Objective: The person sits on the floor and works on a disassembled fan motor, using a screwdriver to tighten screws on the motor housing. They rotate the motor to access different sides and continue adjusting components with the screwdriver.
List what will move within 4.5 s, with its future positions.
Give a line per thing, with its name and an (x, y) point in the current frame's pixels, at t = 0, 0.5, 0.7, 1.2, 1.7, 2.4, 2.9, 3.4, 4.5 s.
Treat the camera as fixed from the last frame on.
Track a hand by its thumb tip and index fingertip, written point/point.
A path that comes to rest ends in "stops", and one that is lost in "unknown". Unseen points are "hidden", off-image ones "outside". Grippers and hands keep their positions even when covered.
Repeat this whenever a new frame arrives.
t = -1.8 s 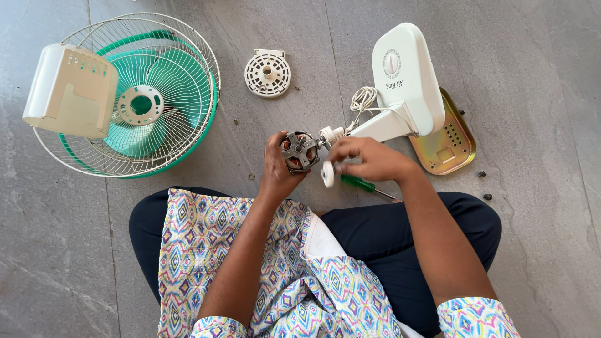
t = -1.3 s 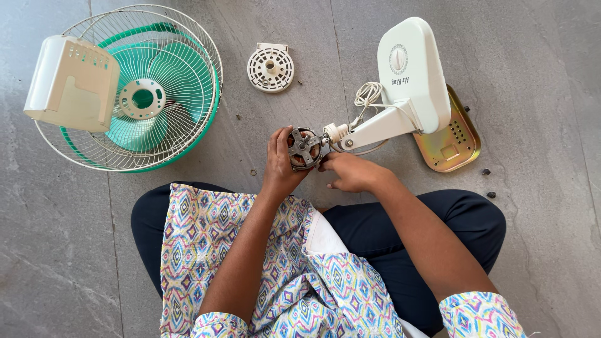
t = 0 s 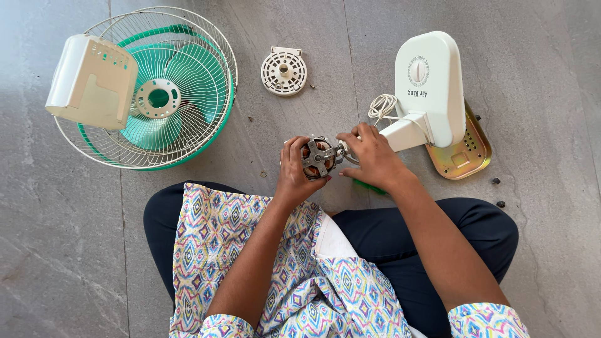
metal fan motor: (317, 158) (322, 159) (322, 160) (321, 160) (320, 160) (317, 157) (319, 166) (321, 172) (322, 166)
left hand: (328, 180)/(308, 139) (328, 184)/(311, 140) (329, 185)/(312, 140) (327, 185)/(313, 141) (328, 185)/(312, 139) (332, 179)/(305, 141) (328, 173)/(309, 154) (312, 161)/(313, 169) (303, 149)/(323, 156)
right hand: (342, 177)/(339, 136) (340, 178)/(333, 139) (339, 178)/(333, 139) (342, 177)/(333, 140) (345, 172)/(342, 136) (344, 161)/(340, 130) (346, 167)/(341, 134) (351, 177)/(340, 135) (337, 192)/(318, 171)

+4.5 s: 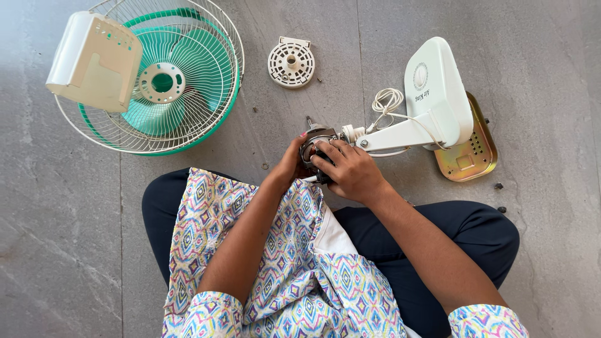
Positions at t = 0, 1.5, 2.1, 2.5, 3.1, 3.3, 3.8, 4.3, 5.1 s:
metal fan motor: (319, 155) (331, 154) (330, 147) (329, 146) (333, 149) (334, 154) stops
white Air King fan stand: (435, 97) (444, 110) (444, 106) (444, 99) (436, 88) (430, 81) stops
left hand: (302, 136)/(321, 146) (266, 174)/(261, 163) (260, 166)/(263, 164) (285, 151)/(282, 147) (308, 145)/(308, 140) (314, 148)/(317, 141) (318, 148)/(323, 137) (324, 147)/(326, 140) (318, 152)/(327, 144)
right hand: (332, 182)/(315, 159) (344, 171)/(326, 135) (339, 170)/(336, 119) (335, 173)/(335, 116) (337, 178)/(333, 125) (339, 179)/(332, 128) (343, 182)/(331, 131) (340, 181)/(332, 132) (332, 181)/(337, 131)

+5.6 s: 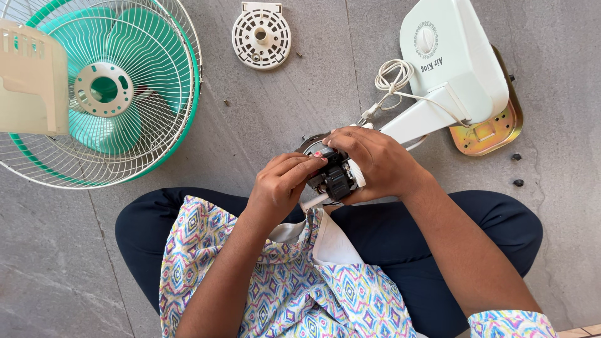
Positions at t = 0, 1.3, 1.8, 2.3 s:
left hand: (313, 174)/(322, 159) (301, 171)/(315, 143) (228, 121)/(224, 105) (252, 76)/(246, 51)

